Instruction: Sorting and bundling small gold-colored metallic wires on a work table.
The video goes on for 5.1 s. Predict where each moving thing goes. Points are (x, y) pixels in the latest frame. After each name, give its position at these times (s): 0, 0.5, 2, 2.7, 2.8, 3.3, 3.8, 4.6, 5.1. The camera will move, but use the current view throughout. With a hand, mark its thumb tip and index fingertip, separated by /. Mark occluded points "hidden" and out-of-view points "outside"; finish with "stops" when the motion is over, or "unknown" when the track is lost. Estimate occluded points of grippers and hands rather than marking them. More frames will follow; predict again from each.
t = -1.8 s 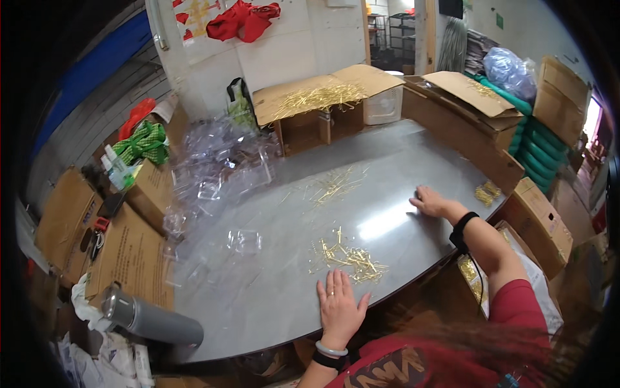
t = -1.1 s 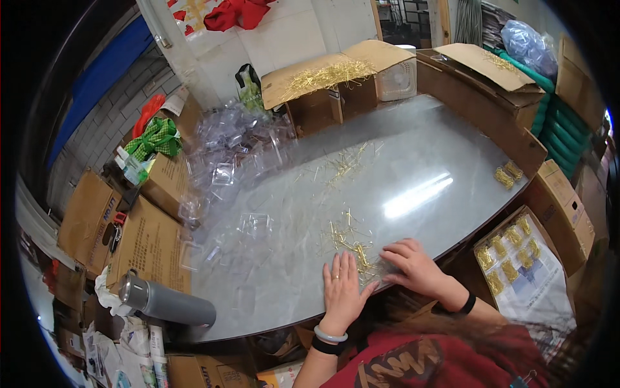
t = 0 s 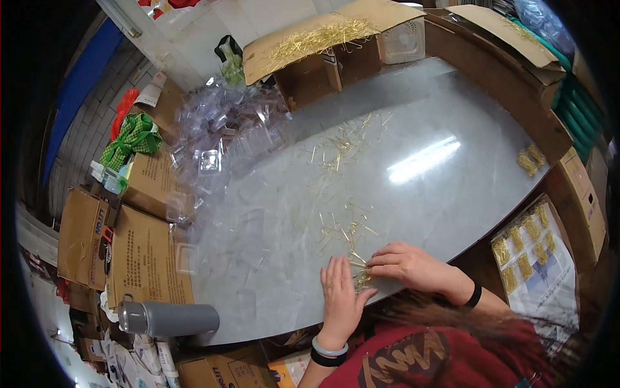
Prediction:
bunch of gold wires: (362, 275) (376, 278) (361, 276) (358, 275) (361, 275) (360, 276) (366, 278) (377, 268) (384, 262)
left hand: (372, 289)/(346, 258) (373, 287)/(364, 261) (379, 292)/(339, 256) (353, 290)/(344, 279) (361, 293)/(348, 276) (362, 288)/(351, 260) (362, 289)/(347, 266) (379, 278)/(376, 255) (374, 277)/(368, 248)
right hand: (390, 278)/(370, 270) (381, 254)/(383, 223) (375, 293)/(362, 251) (376, 291)/(369, 271) (376, 287)/(370, 271) (377, 294)/(364, 269) (376, 291)/(362, 267) (392, 288)/(382, 255) (394, 272)/(385, 245)

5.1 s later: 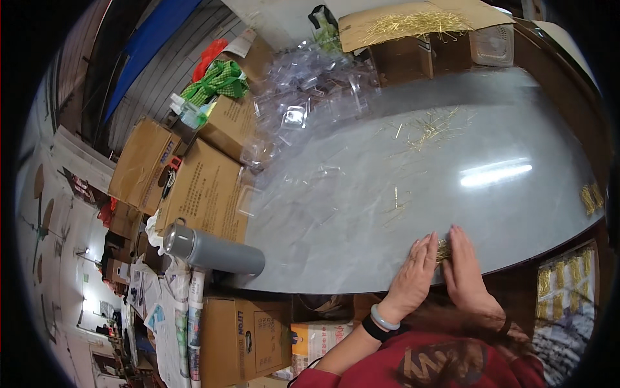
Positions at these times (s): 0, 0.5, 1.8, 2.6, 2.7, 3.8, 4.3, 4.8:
bunch of gold wires: (443, 250) hidden (417, 272) (409, 277) (411, 275) (421, 266) (409, 265) (407, 269)
small clear plastic tray: hidden hidden (411, 300) (411, 282) (412, 280) (419, 268) (407, 270) (408, 270)
left hand: (427, 264)/(431, 232) (427, 269)/(423, 233) (397, 299)/(405, 300) (400, 262)/(400, 262) (401, 257)/(401, 257) (426, 282)/(408, 253) (424, 281)/(395, 247) (426, 283)/(400, 249)
right hand: (447, 264)/(448, 234) (441, 270)/(428, 246) (437, 282)/(425, 263) (418, 282)/(412, 269) (418, 277)/(413, 264) (427, 281)/(427, 255) (407, 279)/(412, 254) (411, 275)/(412, 246)

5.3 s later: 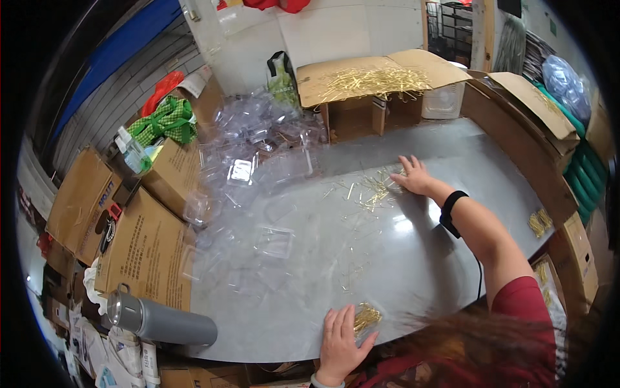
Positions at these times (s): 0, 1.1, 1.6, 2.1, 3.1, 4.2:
bunch of gold wires: (366, 317) (363, 324) (352, 301) stops
bunch of gold wires: (378, 189) (388, 242) (408, 268) (400, 288) (420, 298) (421, 305)
small clear plastic tray: (367, 319) (363, 324) (352, 302) stops
left hand: (375, 333)/(350, 306) (367, 338)/(351, 306) (380, 342)/(373, 329) (390, 324)/(367, 297) (401, 317)/(395, 288) (389, 320)/(391, 290)
right hand: (387, 177)/(397, 157) (391, 289)/(378, 264) (396, 306)/(392, 287) (393, 311)/(389, 287) (432, 303)/(422, 291) (424, 306)/(423, 292)

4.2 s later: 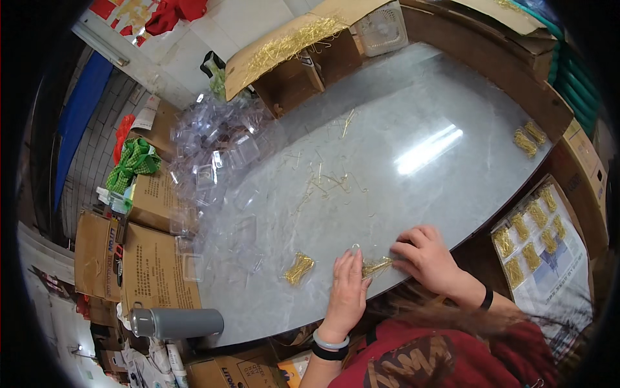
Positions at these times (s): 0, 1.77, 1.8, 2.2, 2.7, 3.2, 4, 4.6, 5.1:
bunch of gold wires: (376, 265) (366, 266) (364, 267) (356, 277) (353, 280) (360, 268) (367, 266) (365, 268) (361, 274)
left hand: (366, 279)/(358, 248) (368, 280)/(349, 247) (367, 280)/(347, 247) (368, 284)/(330, 249) (350, 293)/(340, 280) (363, 281)/(346, 254) (365, 279)/(356, 257) (365, 278)/(355, 253) (362, 280)/(341, 251)
right hand: (399, 260)/(392, 246) (382, 270)/(366, 243) (378, 276)/(361, 247) (373, 281)/(350, 258) (367, 279)/(350, 265) (372, 275)/(354, 254) (377, 279)/(363, 240) (377, 281)/(369, 252) (375, 277)/(359, 260)

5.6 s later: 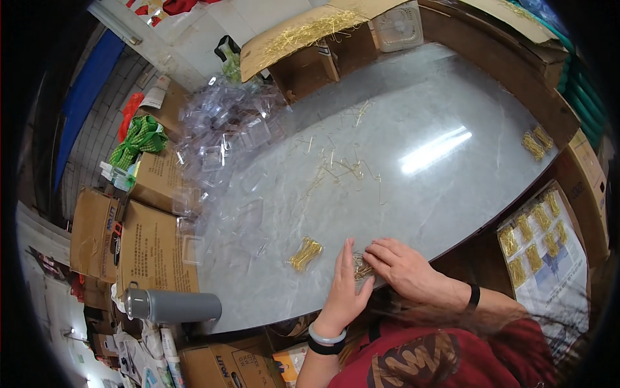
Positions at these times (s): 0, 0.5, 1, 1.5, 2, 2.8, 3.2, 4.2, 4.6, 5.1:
bunch of gold wires: (305, 253) (305, 253) (308, 252) (316, 259) (323, 273) (367, 303) (363, 313) (360, 267) (368, 268) (352, 273)
bunch of gold wires: (362, 267) (364, 261) (367, 260) (370, 257) (369, 252) (369, 300) (365, 311) (360, 267) (368, 268) (353, 273)
small clear plastic tray: (305, 254) (305, 254) (308, 253) (316, 260) (324, 274) (369, 305) (364, 311) (362, 267) (370, 266) (354, 274)
left hand: (369, 275)/(347, 240) (361, 274)/(352, 267) (290, 268)/(295, 269) (292, 262)/(288, 254) (304, 270)/(300, 271) (361, 306)/(362, 310) (353, 321)/(356, 321) (360, 282)/(343, 259) (360, 282)/(351, 259) (363, 288)/(322, 258)
right hand: (382, 273)/(368, 255) (386, 270)/(373, 250) (387, 264)/(373, 246) (388, 261)/(378, 246) (386, 255)/(379, 242) (390, 304)/(374, 294) (383, 316)/(370, 306) (375, 288)/(369, 251) (372, 276)/(370, 252) (359, 281)/(353, 247)

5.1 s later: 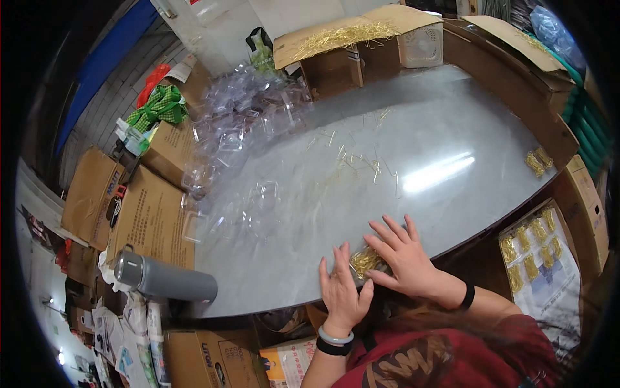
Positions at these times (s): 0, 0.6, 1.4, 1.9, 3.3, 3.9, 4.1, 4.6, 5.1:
bunch of gold wires: (364, 262) (361, 258) (370, 249) (376, 252) (370, 256) (377, 257) (376, 255) (406, 242) (443, 204)
bunch of gold wires: (364, 262) (360, 258) (369, 250) (375, 252) (370, 256) (376, 257) (376, 255) (406, 242) (443, 204)
small clear plastic tray: (364, 264) (359, 260) (368, 250) (373, 253) (370, 258) (376, 258) (375, 256) (404, 243) (442, 204)
left hand: (372, 278)/(337, 244) (368, 282)/(330, 244) (367, 262)/(348, 240) (388, 275)/(353, 241) (377, 292)/(343, 235) (373, 266)/(366, 240) (377, 266)/(362, 241) (351, 289)/(335, 240) (374, 277)/(346, 242)
right hand: (369, 272)/(367, 236) (363, 262)/(357, 240) (376, 267)/(370, 223) (376, 269)/(372, 223) (370, 276)/(370, 236) (382, 276)/(376, 237) (380, 286)/(373, 234) (399, 257)/(404, 223) (438, 217)/(451, 188)

